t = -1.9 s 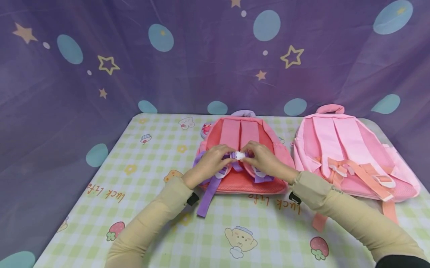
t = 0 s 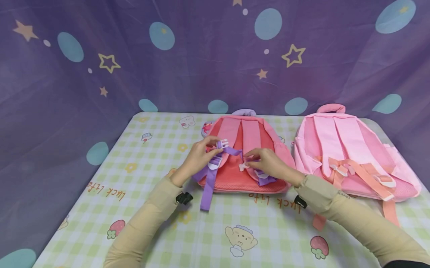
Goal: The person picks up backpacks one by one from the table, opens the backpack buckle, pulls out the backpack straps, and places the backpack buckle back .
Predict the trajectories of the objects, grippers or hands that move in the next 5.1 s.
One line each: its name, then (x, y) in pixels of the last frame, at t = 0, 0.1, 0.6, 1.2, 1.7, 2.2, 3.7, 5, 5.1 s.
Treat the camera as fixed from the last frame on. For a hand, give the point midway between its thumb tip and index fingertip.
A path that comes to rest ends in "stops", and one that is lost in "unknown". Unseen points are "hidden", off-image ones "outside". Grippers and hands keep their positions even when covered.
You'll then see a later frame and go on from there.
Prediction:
left hand: (217, 145) (217, 145) (218, 146) (218, 146) (219, 146) (221, 148) (222, 151) stops
right hand: (241, 160) (241, 158) (232, 150) (228, 150) (229, 148) (227, 148) (228, 149) stops

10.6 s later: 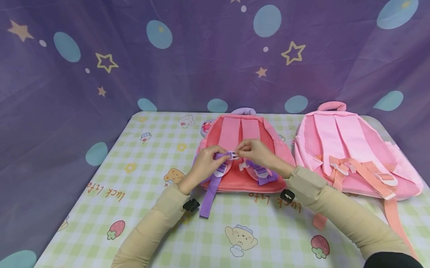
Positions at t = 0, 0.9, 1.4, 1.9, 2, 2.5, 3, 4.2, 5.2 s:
left hand: (224, 156) (222, 157) (221, 158) (221, 162) (221, 163) (221, 168) (222, 172) (227, 182) (225, 162)
right hand: (231, 153) (231, 154) (231, 155) (232, 154) (232, 154) (234, 155) (235, 156) (238, 157) (238, 159)

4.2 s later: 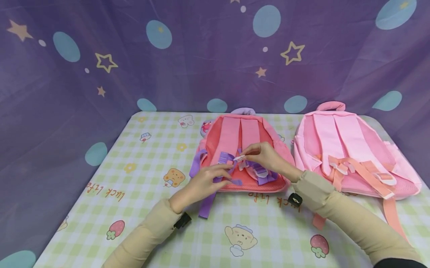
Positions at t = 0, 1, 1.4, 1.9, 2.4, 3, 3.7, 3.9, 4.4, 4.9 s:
white pronged buckle half with purple chest strap: (239, 159) (239, 159) (240, 160) (240, 160) (240, 161) (242, 164) (244, 166) stops
left hand: (227, 182) (225, 162) (226, 156) (229, 156) (231, 157) (231, 157) (231, 159) stops
right hand: (237, 157) (238, 159) (238, 159) (238, 159) (239, 159) (240, 162) (242, 164) stops

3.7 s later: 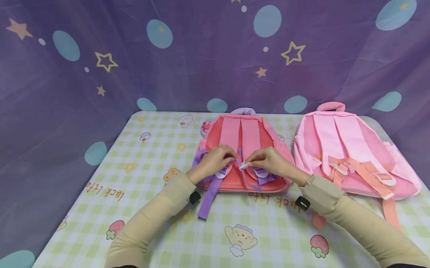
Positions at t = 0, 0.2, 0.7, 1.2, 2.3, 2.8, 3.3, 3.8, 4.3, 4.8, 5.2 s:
white pronged buckle half with purple chest strap: (244, 166) (244, 165) (244, 165) (245, 166) (249, 170) stops
left hand: (231, 158) (233, 160) (234, 162) (234, 160) (234, 159) (239, 163) (244, 168) (243, 170) (239, 167) (236, 163) (234, 161)
right hand: (242, 164) (242, 163) (242, 163) (243, 164) (247, 168) stops

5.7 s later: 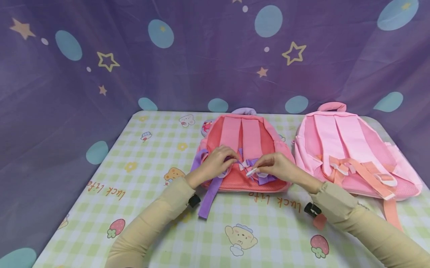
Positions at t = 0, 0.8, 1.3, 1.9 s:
white pronged buckle half with purple chest strap: (251, 172) (251, 174) (250, 179) (250, 182)
right hand: (250, 170) (249, 171) (249, 179) (250, 182)

